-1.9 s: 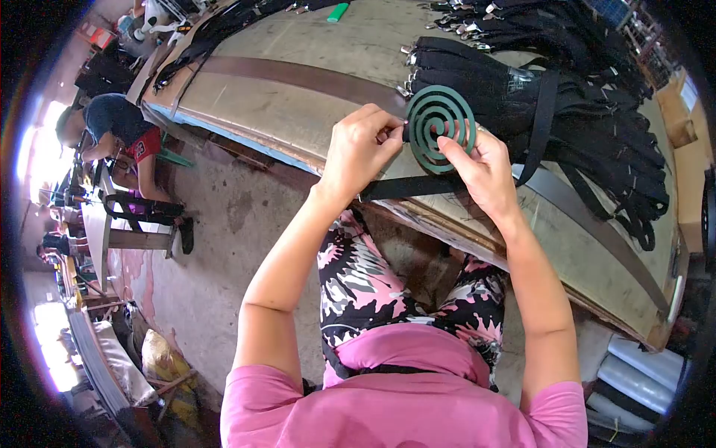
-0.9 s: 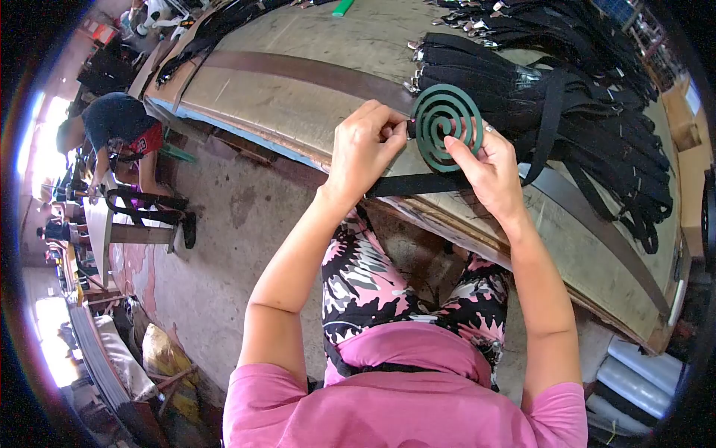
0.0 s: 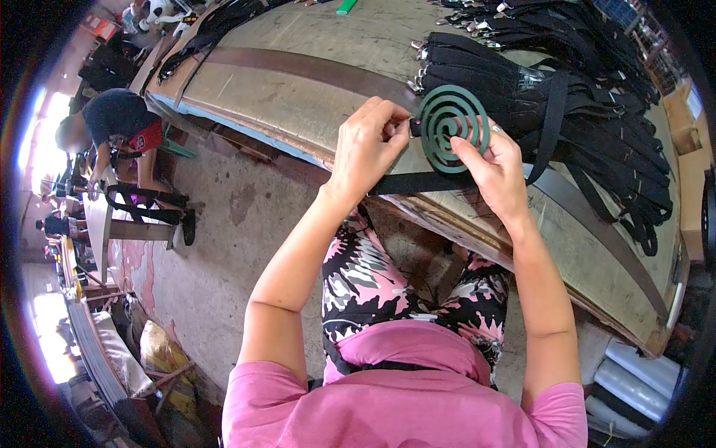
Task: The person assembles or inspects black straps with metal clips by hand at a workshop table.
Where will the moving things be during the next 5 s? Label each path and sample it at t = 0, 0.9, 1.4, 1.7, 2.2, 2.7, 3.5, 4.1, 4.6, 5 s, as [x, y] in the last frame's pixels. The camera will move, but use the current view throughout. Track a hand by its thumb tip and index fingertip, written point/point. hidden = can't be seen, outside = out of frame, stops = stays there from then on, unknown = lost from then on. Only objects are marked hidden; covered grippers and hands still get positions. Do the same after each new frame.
green spiral mosquito coil: [453, 129] [460, 131] [453, 136] [450, 137] [452, 139] [481, 113] [476, 134] [457, 140] [450, 142] [474, 132]
black strap with metal clips: [445, 181] [453, 185] [448, 187] [447, 188] [446, 189] [468, 185] [464, 189] [458, 192] [455, 192] [463, 188]
left hand: [403, 126]/[402, 117] [414, 139]/[415, 130] [408, 138]/[408, 130] [406, 138]/[406, 131] [405, 136]/[404, 125] [406, 140]/[410, 130] [425, 154]/[413, 122] [406, 134]/[402, 128] [403, 125]/[397, 124] [413, 122]/[404, 119]
right hand: [455, 144]/[454, 138] [463, 144]/[464, 141] [457, 150]/[457, 145] [455, 151]/[457, 147] [458, 152]/[459, 147] [485, 131]/[479, 121] [480, 150]/[469, 137] [462, 155]/[462, 151] [455, 158]/[455, 148] [478, 141]/[469, 137]

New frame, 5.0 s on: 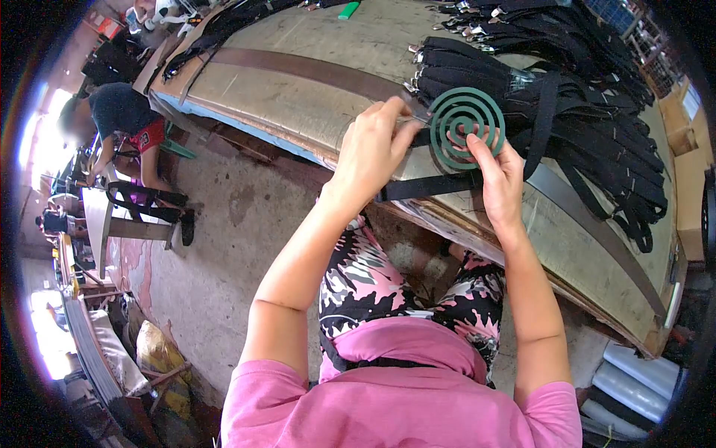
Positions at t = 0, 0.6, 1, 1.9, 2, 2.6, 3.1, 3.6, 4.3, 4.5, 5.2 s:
green spiral mosquito coil: [467, 129] [460, 135] [450, 143] [560, 121] [572, 119] [547, 143] [539, 145] [515, 156] [501, 162] [501, 162] [508, 143]
black strap with metal clips: [456, 183] [457, 185] [450, 190] [505, 178] [508, 176] [510, 186] [509, 194] [503, 205] [497, 212] [497, 212] [502, 200]
left hand: [409, 120]/[400, 117] [410, 118]/[401, 124] [400, 123]/[392, 126] [422, 122]/[422, 103] [449, 122]/[451, 100] [453, 130]/[460, 123] [460, 161]/[478, 143] [461, 151]/[461, 145] [458, 147]/[456, 141] [459, 145]/[456, 137] [456, 134]/[466, 124]
right hand: [470, 138]/[462, 134] [463, 144]/[456, 141] [455, 155]/[451, 145] [557, 139]/[550, 125] [569, 138]/[564, 125] [549, 160]/[539, 146] [543, 162]/[533, 150] [519, 172]/[519, 162] [503, 180]/[507, 167] [504, 179]/[507, 166] [507, 158]/[507, 154]

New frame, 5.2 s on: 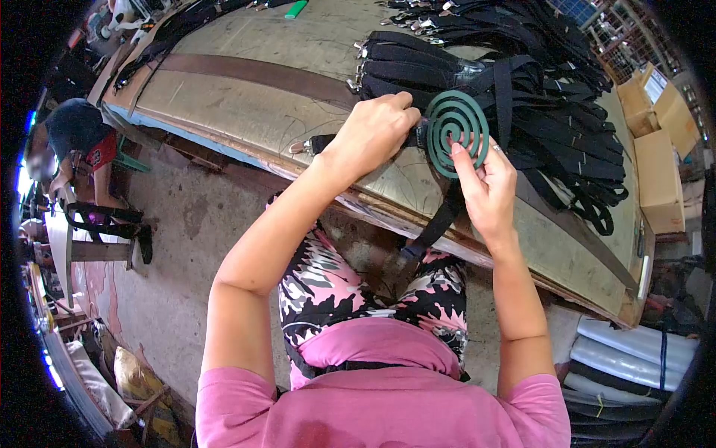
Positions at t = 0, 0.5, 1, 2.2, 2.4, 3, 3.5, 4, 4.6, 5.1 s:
green spiral mosquito coil: [458, 134] [449, 140] [447, 140] [489, 134] [474, 151] [457, 176] [446, 180] [468, 160] [453, 168] [445, 169]
black strap with metal clips: [454, 193] [451, 197] [449, 197] [462, 191] [433, 168] [418, 167] [408, 166] [417, 168] [410, 168] [404, 168]
left hand: [403, 129]/[413, 118] [406, 133]/[404, 124] [405, 131]/[404, 124] [398, 157]/[405, 147] [390, 181]/[400, 166] [406, 159]/[396, 153] [395, 158]/[384, 157] [394, 136]/[387, 140] [405, 136]/[393, 145] [402, 136]/[392, 144]
right hand: [457, 150]/[457, 146] [451, 154]/[451, 147] [449, 155]/[450, 148] [489, 155]/[483, 143] [472, 169]/[468, 158] [458, 191]/[456, 180] [448, 197]/[446, 186] [466, 176]/[458, 164] [453, 179]/[448, 178] [446, 180]/[443, 180]

